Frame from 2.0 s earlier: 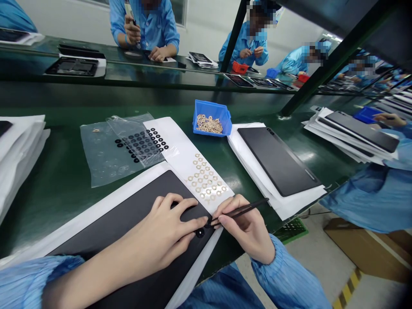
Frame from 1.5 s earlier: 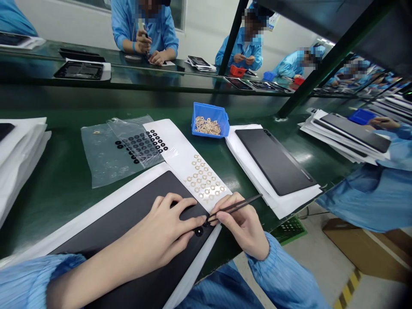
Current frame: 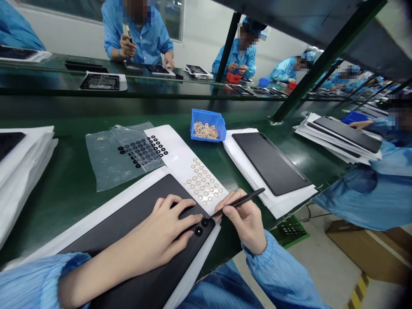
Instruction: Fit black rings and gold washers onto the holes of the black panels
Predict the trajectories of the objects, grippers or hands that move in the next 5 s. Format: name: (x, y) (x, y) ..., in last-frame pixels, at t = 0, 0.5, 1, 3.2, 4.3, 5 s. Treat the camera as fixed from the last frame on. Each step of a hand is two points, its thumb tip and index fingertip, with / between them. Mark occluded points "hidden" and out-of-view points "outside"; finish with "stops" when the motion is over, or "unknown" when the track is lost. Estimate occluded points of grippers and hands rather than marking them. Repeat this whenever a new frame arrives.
black tweezers: (239, 202) (125, 142) (148, 140) (215, 154) (226, 196) (223, 204)
left hand: (187, 226)/(203, 219) (189, 234)/(195, 224) (168, 221)/(180, 210) (68, 163)/(86, 149) (183, 199)/(194, 194) (175, 244)/(198, 240)
right hand: (227, 204)/(226, 209) (113, 152)/(119, 154) (142, 152)/(145, 159) (207, 134)/(207, 159) (215, 191)/(218, 201) (210, 200)/(213, 209)

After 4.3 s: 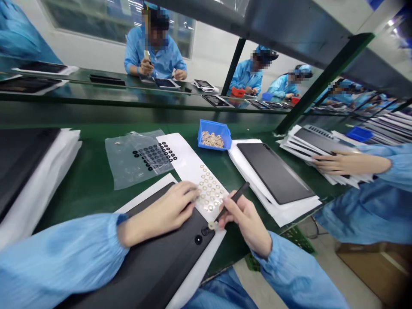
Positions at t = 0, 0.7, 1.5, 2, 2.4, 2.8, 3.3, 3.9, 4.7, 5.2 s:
black tweezers: (233, 200) (230, 208) (237, 216) (236, 218) (245, 193) (234, 214) (235, 220) (235, 125) (143, 139) (144, 144)
small gold washer: (212, 226) (206, 229) (206, 229) (206, 229) (205, 230) (205, 230) (205, 230) hidden hidden hidden
left hand: (192, 201)/(201, 197) (183, 244)/(205, 241) (187, 240)/(208, 233) (187, 236)/(208, 230) (191, 237)/(200, 234) (186, 239)/(208, 232) (189, 238)/(204, 233) (191, 241)/(202, 238) (129, 153)/(127, 156) (138, 150)/(138, 152)
right hand: (223, 194)/(224, 205) (218, 203)/(220, 213) (222, 214)/(222, 221) (221, 218)/(219, 225) (229, 196)/(228, 202) (222, 216)/(220, 220) (220, 221)/(219, 226) (221, 124)/(224, 127) (139, 144)/(143, 149) (137, 151)/(137, 154)

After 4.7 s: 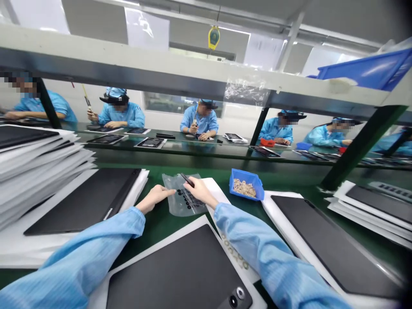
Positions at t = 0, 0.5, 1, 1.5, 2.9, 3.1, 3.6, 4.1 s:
black tweezers: (189, 181) (188, 185) (188, 185) (228, 226) (253, 269) (283, 273) (277, 301) (275, 301)
right hand: (185, 185)/(187, 189) (183, 190)/(182, 192) (184, 191)/(185, 194) (220, 241)/(224, 245) (242, 279)/(248, 293) (268, 261)/(257, 292) (256, 293)/(256, 296) (255, 294)/(256, 297)

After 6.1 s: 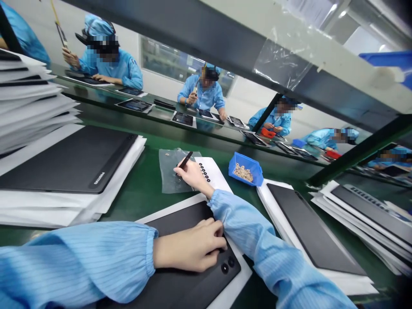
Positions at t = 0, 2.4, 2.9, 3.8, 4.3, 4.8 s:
black tweezers: (183, 162) (240, 188) (362, 235) (391, 258) outside outside
black tablet back panel: (171, 256) hidden (107, 150) stops
white foam liner sheet: (169, 252) hidden (100, 156) stops
stack of black panels with white liners: (310, 229) (310, 229) (310, 229) (327, 247) (376, 278) (162, 260)
white backing sheet with gold washers: (217, 185) (231, 207) (252, 201) stops
right hand: (174, 167)/(178, 169) (228, 187)/(226, 195) (337, 219)/(321, 230) (368, 246)/(363, 265) outside outside

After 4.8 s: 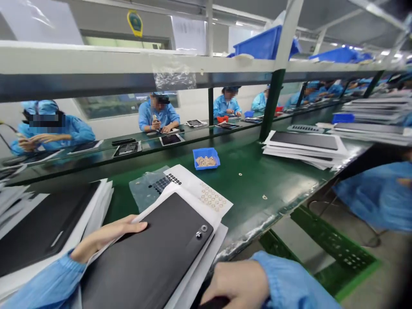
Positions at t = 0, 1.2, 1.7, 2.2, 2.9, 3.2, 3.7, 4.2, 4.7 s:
black tweezers: (216, 303) (216, 170) (215, 171) (224, 180) (227, 211) (227, 210) (228, 211) stops
stack of black panels with white liners: (148, 262) (158, 248) stops
small gold washer: hidden hidden hidden (213, 200) (209, 231) stops
left hand: (148, 223)/(146, 226) (201, 231)/(204, 214) (201, 219)/(203, 206) (209, 191)/(208, 193) (198, 244)/(216, 231) (198, 250)/(213, 239) (197, 248)/(214, 235) (196, 242)/(214, 233) (200, 245)/(212, 233)
right hand: outside (209, 168)/(213, 172) (208, 170)/(213, 174) (213, 173)/(218, 182) (221, 207)/(222, 216) (221, 209)/(221, 217) (220, 209)/(222, 218) (219, 209)/(222, 218) (222, 210)/(223, 218)

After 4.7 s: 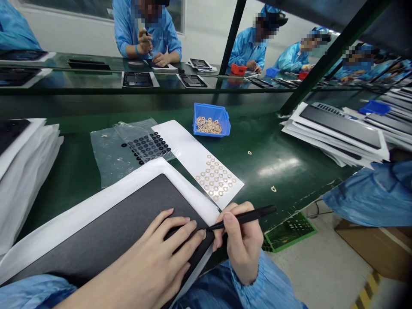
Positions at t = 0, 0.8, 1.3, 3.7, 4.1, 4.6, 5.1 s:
black tweezers: (243, 218) (248, 229) (222, 100) (136, 123) (204, 199) (209, 213) (247, 209)
clear plastic sheet with black rings: (127, 152) (127, 152) (127, 152) (121, 152) (118, 153) stops
small gold washer: (203, 233) (203, 238) (210, 112) hidden hidden hidden hidden
small black ring: hidden hidden hidden hidden (194, 220) (201, 233) (200, 236)
left hand: (187, 255)/(206, 236) (182, 244)/(196, 227) (183, 248)/(195, 229) unknown
right hand: (230, 212)/(227, 223) (236, 228)/(230, 235) (216, 96)/(221, 98) (131, 135)/(138, 142) (192, 213)/(200, 216) (206, 232)/(210, 234) (221, 213)/(217, 229)

